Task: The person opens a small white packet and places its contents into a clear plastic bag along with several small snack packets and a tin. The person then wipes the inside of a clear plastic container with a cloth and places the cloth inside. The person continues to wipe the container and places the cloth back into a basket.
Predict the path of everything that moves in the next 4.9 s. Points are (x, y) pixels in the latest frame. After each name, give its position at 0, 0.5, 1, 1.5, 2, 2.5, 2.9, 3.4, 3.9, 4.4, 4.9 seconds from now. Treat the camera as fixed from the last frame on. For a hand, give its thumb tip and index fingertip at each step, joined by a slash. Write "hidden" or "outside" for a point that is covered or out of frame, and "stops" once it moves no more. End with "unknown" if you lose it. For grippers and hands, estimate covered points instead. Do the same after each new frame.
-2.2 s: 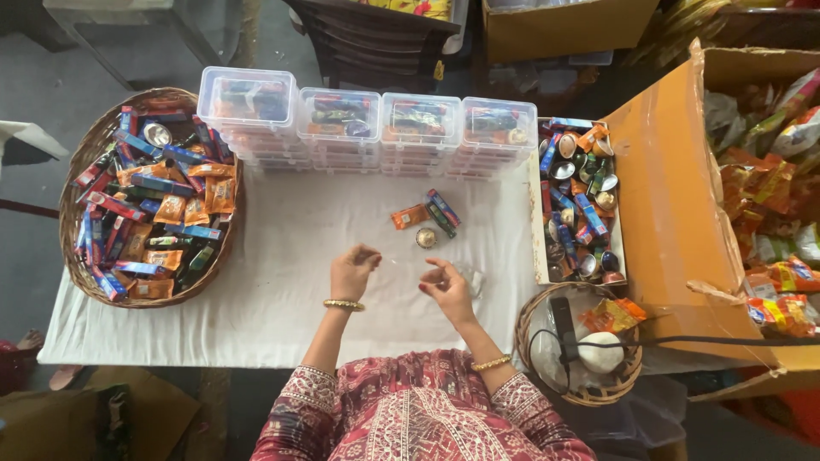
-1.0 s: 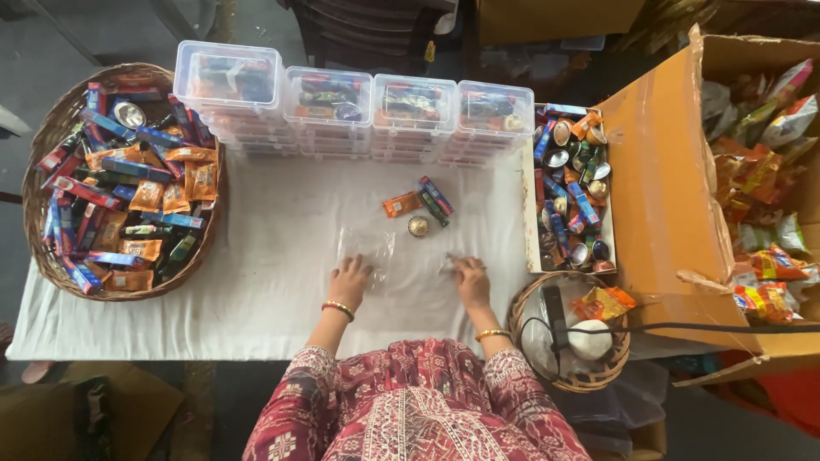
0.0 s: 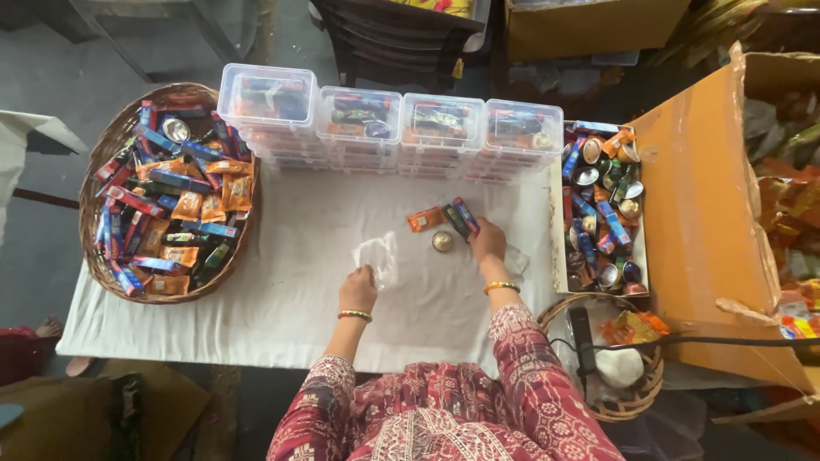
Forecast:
clear plastic bag: (377, 260) (393, 259) (393, 254) (395, 263) stops
blue and red toothpaste box: (466, 216) (454, 281) (422, 283) (426, 274) (418, 264) (411, 256) (408, 253) stops
small dark green bottle: (457, 223) (457, 223) (457, 223) (457, 223) (457, 223) (457, 223) (457, 223) (458, 221) (464, 254) (451, 299) (419, 281)
left hand: (371, 276)/(370, 273) (392, 284)/(394, 265) (395, 282)/(396, 274) (406, 306)/(403, 288) (402, 317)/(404, 292) (401, 320)/(404, 292) (401, 321)/(405, 292) (402, 329)/(409, 297) (407, 326)/(409, 293) stops
right hand: (471, 226)/(474, 221) (462, 296)/(461, 282) (437, 300)/(435, 290) (436, 289)/(439, 281) (436, 278)/(439, 272) (431, 277)/(438, 265) (429, 282)/(440, 263) (468, 245)/(471, 227) (470, 273)/(476, 266) (458, 316)/(464, 307) (428, 294)/(432, 286)

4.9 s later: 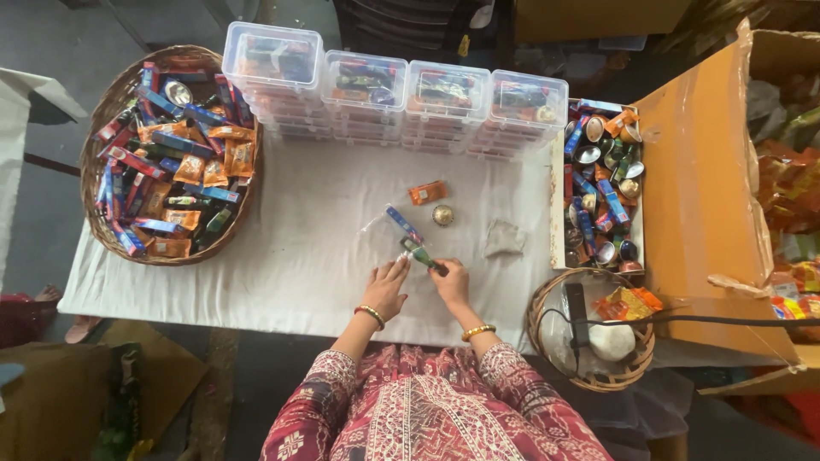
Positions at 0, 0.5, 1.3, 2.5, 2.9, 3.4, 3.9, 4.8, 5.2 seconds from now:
blue and red toothpaste box: (405, 224) (405, 224) (397, 223) (400, 215) (395, 214) (387, 221) stops
small dark green bottle: (422, 255) (404, 237) (390, 228) (392, 225) (387, 222) (382, 231) stops
small orange packet: (427, 192) (427, 192) (427, 192) (427, 192) (427, 192) (427, 192) (427, 192) (446, 257) (449, 276)
small round gold tin: (443, 215) (443, 215) (443, 215) (443, 215) (443, 215) (443, 215) (445, 212) (447, 232) (447, 232)
left hand: (404, 298)/(408, 261) (406, 298)/(409, 262) (409, 293)/(410, 257) (407, 289)/(409, 255) (408, 289)/(407, 254) (408, 291)/(411, 251) (380, 283)/(372, 247) (374, 283)/(365, 248) (374, 273)/(353, 245)
right hand: (430, 268)/(434, 261) (425, 249)/(424, 248) (417, 236)/(420, 230) (416, 236)/(418, 232) (412, 245)/(419, 226) (422, 244)/(424, 225) (452, 215)/(448, 208) (456, 271)/(450, 255) (452, 283)/(458, 266)

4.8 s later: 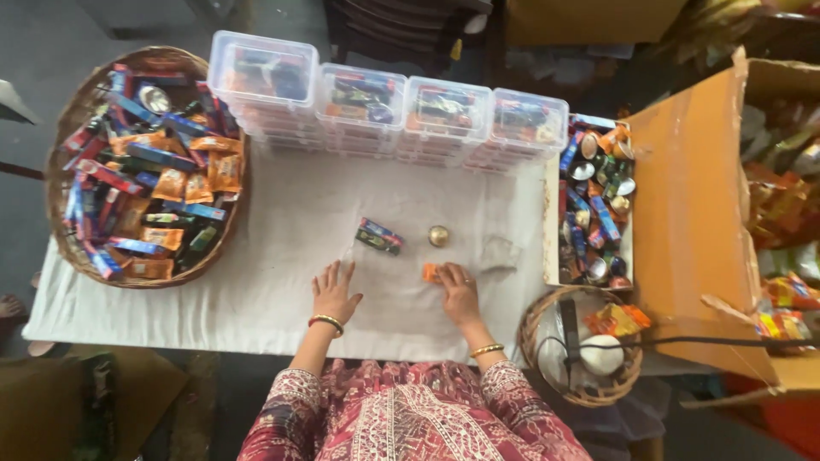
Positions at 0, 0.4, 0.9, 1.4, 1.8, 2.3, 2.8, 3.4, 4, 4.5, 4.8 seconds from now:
clear plastic bag: (375, 243) (375, 243) (369, 259) (372, 261) (374, 260) stops
small orange packet: (436, 273) (438, 290) (400, 272) (403, 275) (376, 269) (367, 267) stops
small round gold tin: (438, 236) (438, 236) (438, 236) (438, 236) (438, 236) (434, 246) (415, 262) (405, 267) (397, 268) stops
left hand: (361, 297)/(352, 261) (361, 286)/(339, 257) (361, 283)/(342, 258) (363, 286)/(344, 259) (365, 287)/(345, 259) (365, 286)/(347, 260) (363, 287)/(346, 261) (364, 288)/(347, 261) (364, 289)/(349, 264) (366, 290)/(354, 266) (380, 303)/(371, 270)
right hand: (445, 285)/(439, 269) (441, 296)/(447, 279) (411, 277)/(407, 263) (422, 273)/(416, 266) (403, 267)/(402, 259) (431, 255)/(432, 234) (403, 275)/(413, 250) (416, 270)/(416, 261) (421, 270)/(414, 256) (419, 271)/(414, 256) (414, 277)/(408, 260)

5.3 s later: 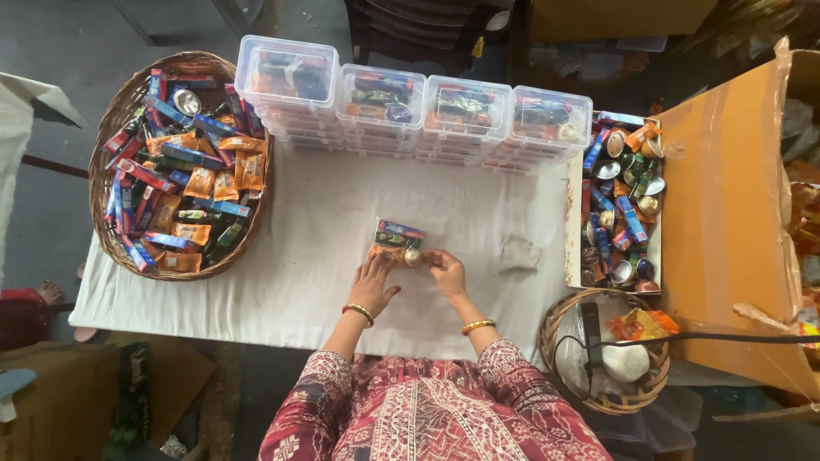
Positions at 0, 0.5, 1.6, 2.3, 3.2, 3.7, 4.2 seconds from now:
clear plastic bag: (400, 245) (401, 244) (393, 240) (394, 252) (399, 262) (367, 203) (359, 205)
blue and red toothpaste box: (401, 229) (401, 229) (404, 233) (405, 242) (415, 256) (385, 203) (376, 206)
small dark green bottle: (396, 239) (396, 239) (394, 240) (394, 249) (403, 258) (373, 201) (365, 202)
small orange packet: (387, 255) (387, 255) (377, 247) (375, 260) (382, 253) (356, 192) (350, 191)
small round gold tin: (411, 256) (412, 256) hidden (401, 270) (394, 276) (356, 212) (347, 216)
left hand: (399, 289)/(391, 259) (399, 285)/(388, 254) (417, 287)/(406, 256) (398, 285)/(399, 286) (392, 289)/(389, 282) (353, 221)/(346, 209) (367, 250)/(367, 231)
right hand: (431, 267)/(425, 251) (430, 266)/(429, 251) (408, 272)/(411, 271) (423, 258)/(425, 245) (424, 284)/(422, 281) (414, 256)/(414, 243) (457, 284)/(454, 278)

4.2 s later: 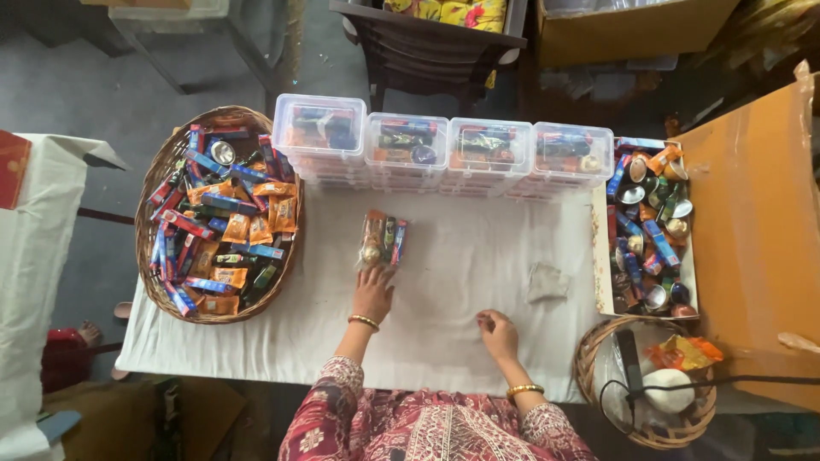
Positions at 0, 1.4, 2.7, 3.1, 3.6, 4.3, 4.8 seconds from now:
left hand: (392, 288)/(391, 269) (395, 393)/(400, 393) (391, 364)/(359, 316) (383, 365)/(361, 315) (382, 366)/(359, 318) (370, 357)/(351, 310) (455, 369)/(451, 335)
right hand: (482, 321)/(479, 314) (477, 318)/(477, 311) (787, 353)/(798, 348) (729, 284)/(732, 277) (692, 279)/(697, 271) (588, 428)/(578, 419) (583, 455)/(575, 445)

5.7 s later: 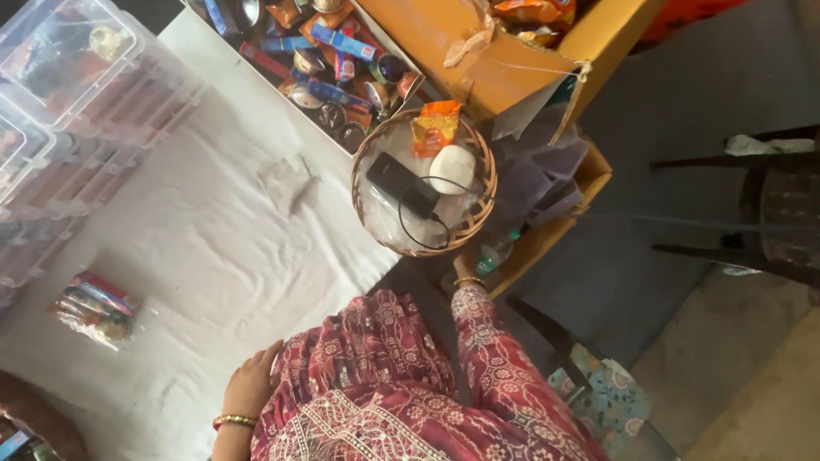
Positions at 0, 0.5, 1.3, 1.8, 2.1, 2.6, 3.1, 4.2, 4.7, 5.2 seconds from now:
small grey-white cloth: (284, 183) (284, 183) (284, 183) (274, 194) (258, 255) (253, 300) (224, 322) (204, 276) (183, 296) (183, 310)
left hand: (279, 376)/(279, 341) (274, 367)/(272, 347) (257, 394)/(237, 376) (247, 359)/(229, 342) (246, 329)/(230, 313) (251, 301)/(256, 288) (230, 316)/(241, 301) (256, 337)/(222, 312) (261, 341)/(225, 313) (262, 339)/(230, 315)
right hand: (466, 252)/(471, 242) (438, 265)/(440, 251) (266, 253)/(258, 232) (284, 203)/(265, 190) (266, 249)/(254, 239) (242, 309)/(214, 271) (226, 357)/(206, 357) (212, 279)/(194, 282) (196, 297)/(179, 304) (206, 307)/(186, 309)

